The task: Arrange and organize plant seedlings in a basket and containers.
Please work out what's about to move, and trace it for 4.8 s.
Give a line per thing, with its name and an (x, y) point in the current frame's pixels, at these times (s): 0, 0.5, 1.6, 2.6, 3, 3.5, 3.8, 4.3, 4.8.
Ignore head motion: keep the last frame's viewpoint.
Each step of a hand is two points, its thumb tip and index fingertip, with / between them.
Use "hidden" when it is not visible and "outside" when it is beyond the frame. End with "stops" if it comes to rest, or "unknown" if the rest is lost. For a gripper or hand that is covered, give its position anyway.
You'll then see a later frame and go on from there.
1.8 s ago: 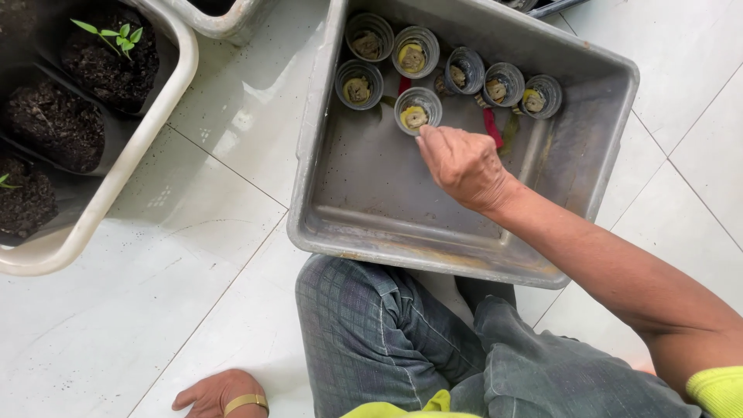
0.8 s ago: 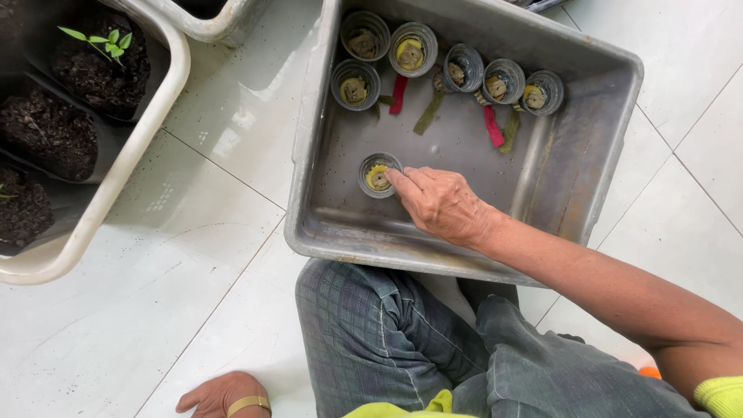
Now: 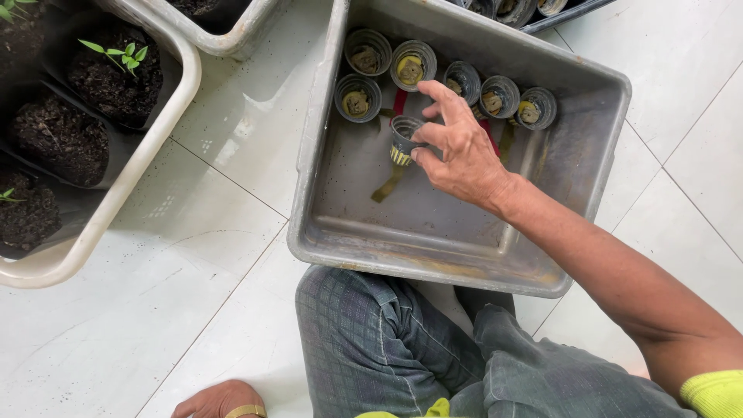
gray net cup with olive wick: (405, 138) (421, 150) (494, 119) (492, 109) (484, 102) (425, 119) (422, 124) (417, 123) (412, 118)
dark net cup with olive wick: (462, 81) (462, 81) (462, 81) outside outside outside outside stops
gray net cup with red wick: (499, 96) (499, 96) (499, 96) (499, 96) (499, 96) (499, 96) outside outside outside
right hand: (417, 157)/(418, 146) (442, 165)/(431, 159) (503, 147)/(502, 133) (502, 135)/(500, 124) (494, 127)/(493, 116) (436, 106)/(432, 41) (431, 110)/(433, 43) (418, 107)/(421, 61) (415, 103)/(420, 61)

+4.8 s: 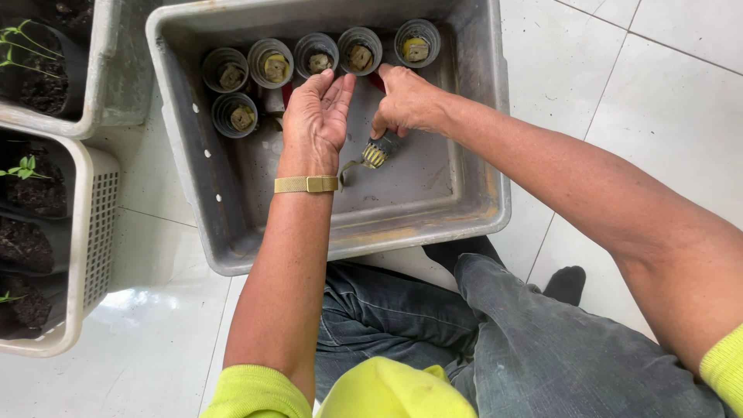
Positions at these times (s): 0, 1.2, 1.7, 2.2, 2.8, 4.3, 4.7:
gray net cup with olive wick: (381, 147) (382, 106) (397, 60) (406, 56) (409, 46) (292, 105) (292, 105)
dark net cup with olive wick: (316, 56) (287, 61) stops
gray net cup with red wick: (359, 51) (325, 62) stops
gray net cup with yellow base: (417, 44) (378, 63) (372, 64) (372, 66) (239, 108) stops
left hand: (326, 70)/(328, 73) (387, 77)/(380, 68) (384, 76)/(381, 73) (384, 77)/(382, 73) (391, 93)/(385, 91) (219, 362)/(221, 359) (219, 341)/(223, 342)
right hand: (377, 134)/(382, 95) (409, 121)/(404, 122) (437, 78)/(432, 85) (440, 80)/(431, 79) (439, 73)/(434, 66) unknown

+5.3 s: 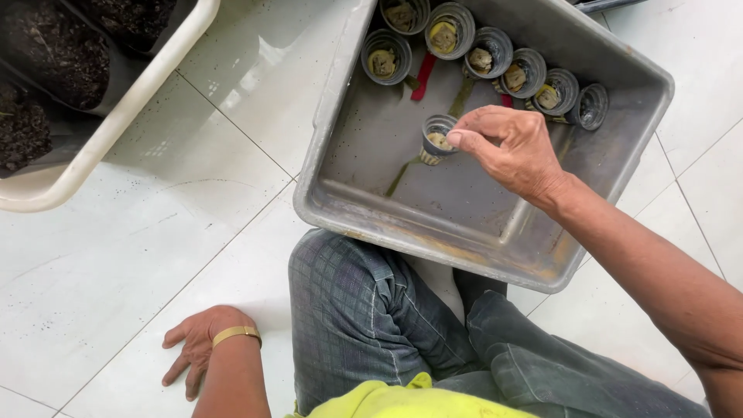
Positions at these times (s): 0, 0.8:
gray net cup with long olive wick: (439, 138) (438, 117)
left hand: (158, 317)/(161, 324) (163, 352)/(173, 370)
right hand: (470, 124)/(469, 125) (450, 99)/(450, 97)

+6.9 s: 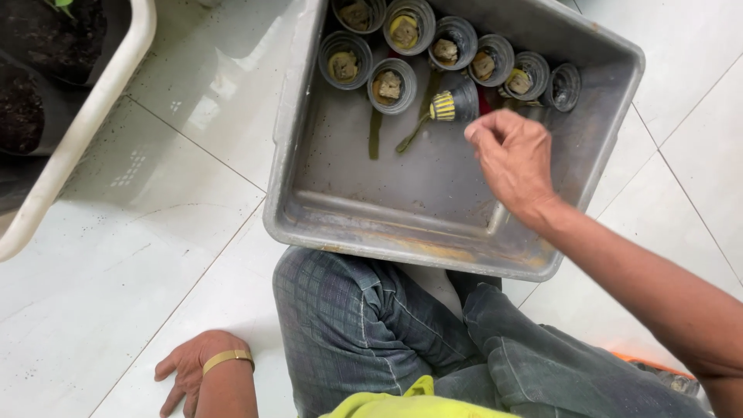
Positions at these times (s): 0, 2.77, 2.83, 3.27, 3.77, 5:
gray net cup with yellow base: (456, 103) (437, 94) stops
gray net cup with wide olive wick: hidden hidden hidden (580, 83) (507, 114) (506, 119)

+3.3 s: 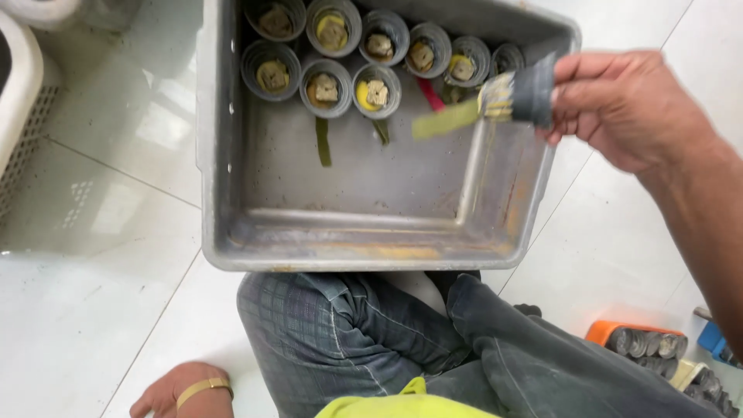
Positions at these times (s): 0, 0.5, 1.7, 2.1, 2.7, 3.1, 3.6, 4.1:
gray net cup with wide olive wick: (522, 95) (465, 127) (461, 132) stops
gray net cup with teal wick: hidden hidden hidden hidden (484, 181) (464, 140) (479, 139) (478, 139)
right hand: (556, 96)/(541, 92) (462, 135)/(454, 132) (507, 21)/(495, 20) unknown

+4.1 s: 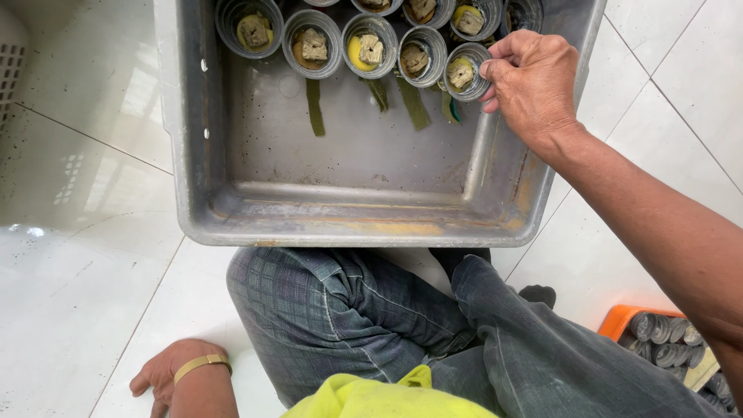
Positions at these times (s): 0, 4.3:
gray net cup with teal wick: (467, 72) (452, 64)
left hand: (116, 399)/(135, 416) (150, 365)/(168, 381)
right hand: (472, 83)/(477, 87) (477, 96)/(501, 57)

